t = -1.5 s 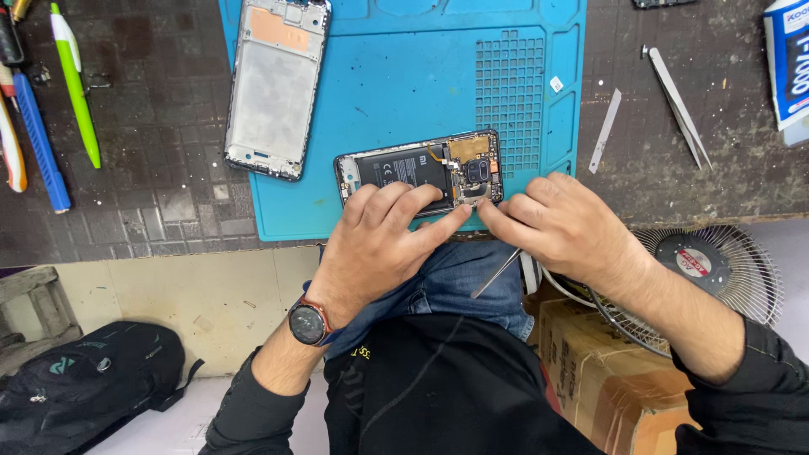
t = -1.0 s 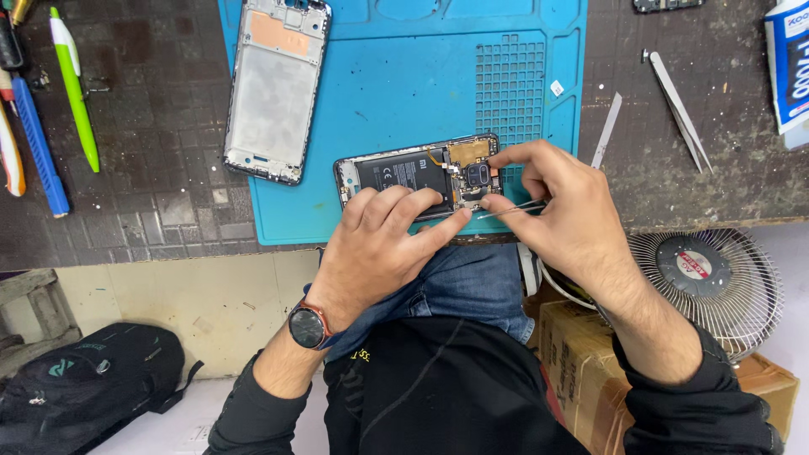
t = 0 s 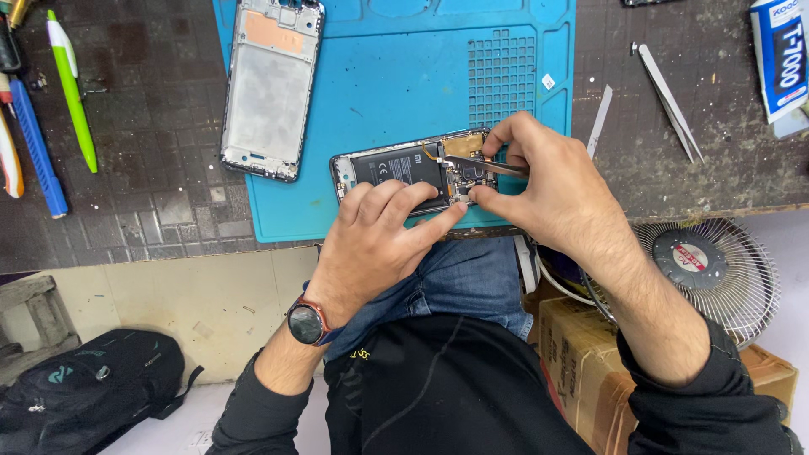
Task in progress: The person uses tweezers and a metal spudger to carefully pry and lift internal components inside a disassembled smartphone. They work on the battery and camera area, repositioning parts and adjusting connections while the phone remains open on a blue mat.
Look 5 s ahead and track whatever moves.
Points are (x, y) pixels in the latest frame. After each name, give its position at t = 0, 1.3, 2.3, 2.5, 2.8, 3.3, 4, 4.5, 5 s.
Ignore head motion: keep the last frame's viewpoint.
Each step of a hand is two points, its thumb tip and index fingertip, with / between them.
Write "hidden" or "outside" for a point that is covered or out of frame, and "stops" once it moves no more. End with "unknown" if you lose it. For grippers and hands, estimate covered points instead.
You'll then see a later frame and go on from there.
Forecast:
metal tweezers: (502, 167) (490, 175) (497, 181) (496, 180) (486, 173) (482, 167) (481, 169) (484, 174) (486, 177)
left hand: (432, 227)/(460, 206) (438, 218)/(440, 196) (455, 208)/(450, 198) (455, 208)/(451, 196) (452, 209)/(449, 199) (444, 216)/(444, 199) (433, 216)/(432, 200) (409, 209)/(405, 194) (436, 214)/(430, 201)
right hand: (478, 193)/(497, 152) (465, 204)/(490, 150) (470, 203)/(491, 159) (470, 201)/(490, 162) (469, 202)/(489, 163) (468, 199)/(489, 162) (460, 197)/(487, 166) stops

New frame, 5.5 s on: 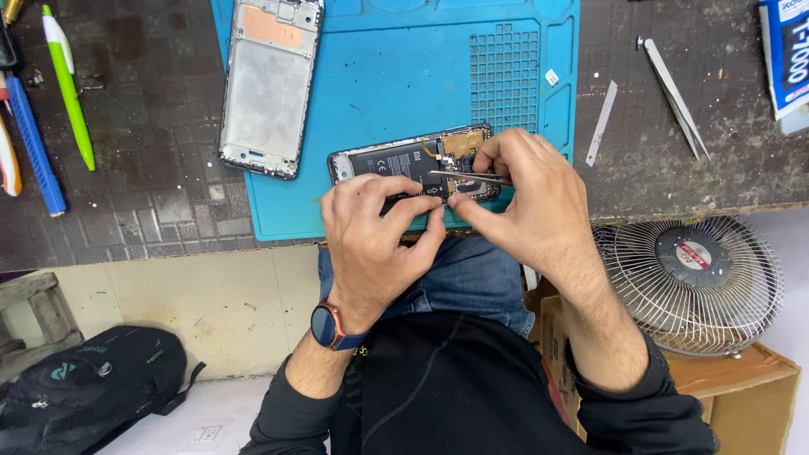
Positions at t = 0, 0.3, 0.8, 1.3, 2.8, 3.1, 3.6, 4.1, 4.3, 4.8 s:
metal tweezers: (485, 178) (485, 176) (483, 176) (480, 179) (476, 179) (478, 179) (585, 169) (530, 197) (513, 204) (537, 202)
left hand: (437, 212)/(431, 204) (434, 216)/(430, 208) (418, 216)/(420, 203) (380, 218)/(402, 197) (404, 215)/(401, 198) (414, 218)/(408, 203) (413, 220)/(407, 204) (414, 217)/(410, 201) (415, 218)/(411, 203) (431, 228)/(423, 208)
right hand: (457, 199)/(488, 170) (458, 198)/(489, 170) (453, 201)/(485, 170) (448, 204)/(482, 172) (435, 206)/(474, 175) (433, 208)/(475, 175) (550, 184)/(530, 158) (480, 198)/(495, 185) (466, 200)/(482, 190) (485, 198)/(503, 189)

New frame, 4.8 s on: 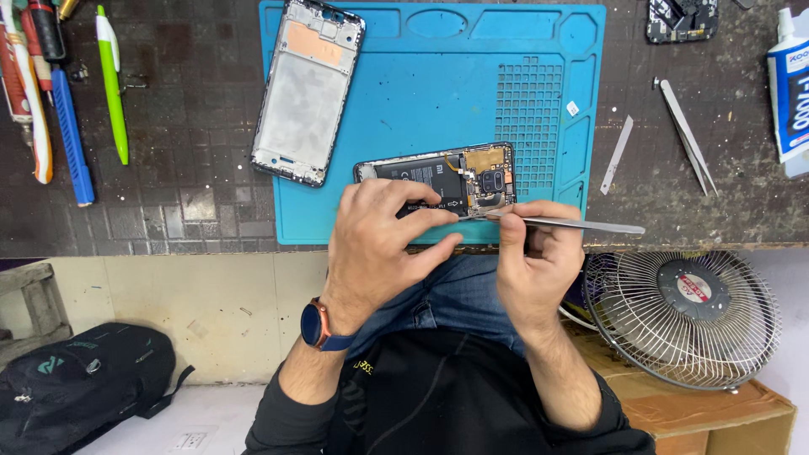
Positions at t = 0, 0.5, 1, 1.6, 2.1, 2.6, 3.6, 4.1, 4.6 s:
metal tweezers: (554, 221) (559, 222) (544, 231) (549, 233) (543, 234) (541, 235) (543, 237) (563, 239) (609, 234)
left hand: (452, 239)/(447, 220) (462, 218)/(455, 210) stops
right hand: (504, 214)/(522, 207) (510, 216)/(528, 209) (491, 217)/(509, 212) (493, 218)/(511, 213) (489, 220)/(510, 215) (488, 217)/(508, 215) (491, 218)/(511, 216) (504, 218)/(526, 216) (570, 230)/(561, 219)

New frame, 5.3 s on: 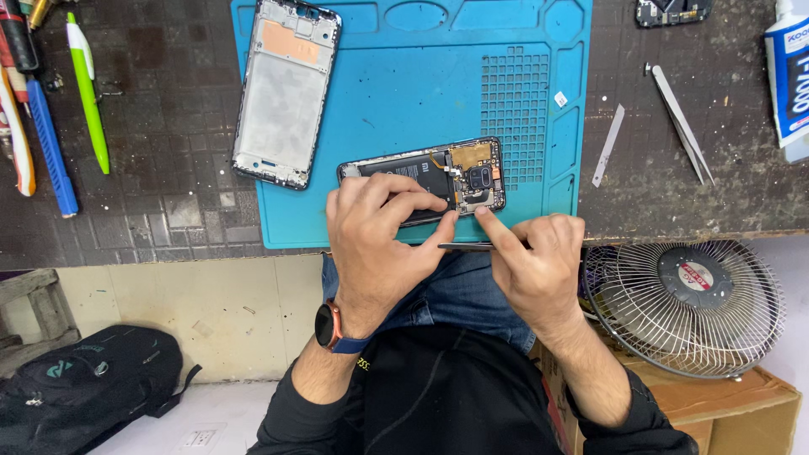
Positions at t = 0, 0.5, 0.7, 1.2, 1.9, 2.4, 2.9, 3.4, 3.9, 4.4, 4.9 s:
metal tweezers: (506, 246) (502, 246) (516, 250) (511, 242) (507, 242) (521, 238) (533, 242) stops
left hand: (451, 214)/(436, 207) (453, 215)/(436, 206) (450, 216)/(436, 208) (449, 218)/(437, 209) (459, 224)/(448, 210) (458, 225)/(457, 212) (465, 222)/(464, 209) stops
right hand: (499, 231)/(481, 208) (498, 230)/(477, 205) (505, 228)/(492, 209) (497, 223)/(492, 202) (499, 224)/(486, 204) (505, 219)/(494, 203) (513, 221)/(504, 208) stops

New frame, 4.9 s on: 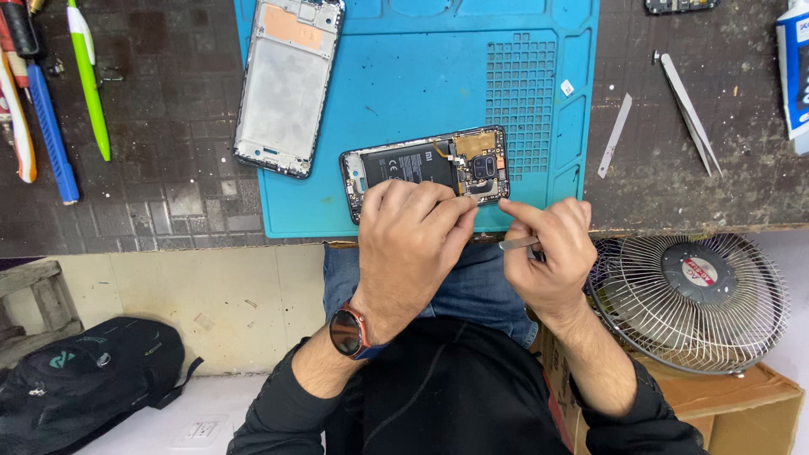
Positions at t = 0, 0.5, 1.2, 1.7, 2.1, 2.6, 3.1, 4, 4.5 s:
metal tweezers: (536, 240) (509, 247) (511, 239) (541, 237) (536, 237) (505, 241) (498, 237) (620, 207) (500, 233)
right hand: (520, 218)/(507, 203) (510, 225)/(486, 201) (511, 218)/(494, 196) (519, 212)/(515, 198) (516, 213)/(509, 200) (499, 220)/(483, 198) (502, 219)/(480, 196) (575, 202)/(554, 179) (503, 214)/(475, 202)

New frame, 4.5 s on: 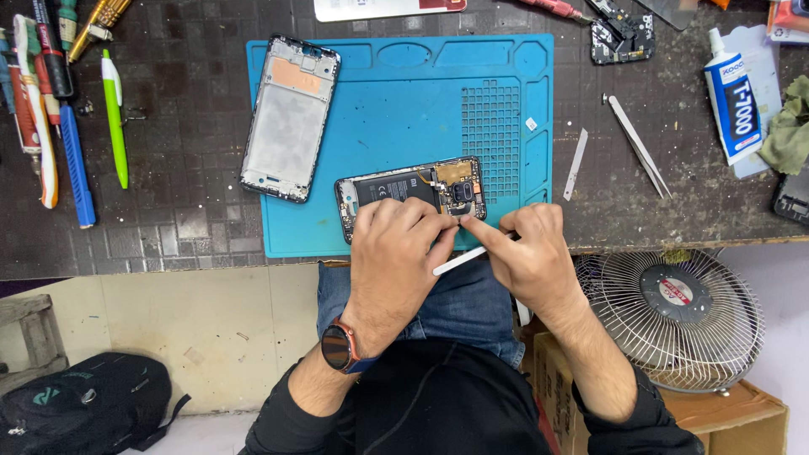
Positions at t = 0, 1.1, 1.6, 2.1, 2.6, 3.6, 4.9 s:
metal tweezers: (488, 248) (493, 242) (498, 244) (497, 251) (500, 248) (502, 245) (521, 192)
left hand: (455, 232)/(449, 222) (452, 232)/(450, 219) (439, 246)/(457, 222) (442, 254)/(456, 223) (444, 257)/(455, 222) (451, 256)/(458, 217) (451, 262)/(458, 221)
right hand: (490, 231)/(464, 220) (502, 235)/(471, 218) (508, 234)/(478, 217) (499, 240)/(474, 225) (493, 238)/(467, 224) (497, 234)/(469, 220) (489, 211)/(503, 176)

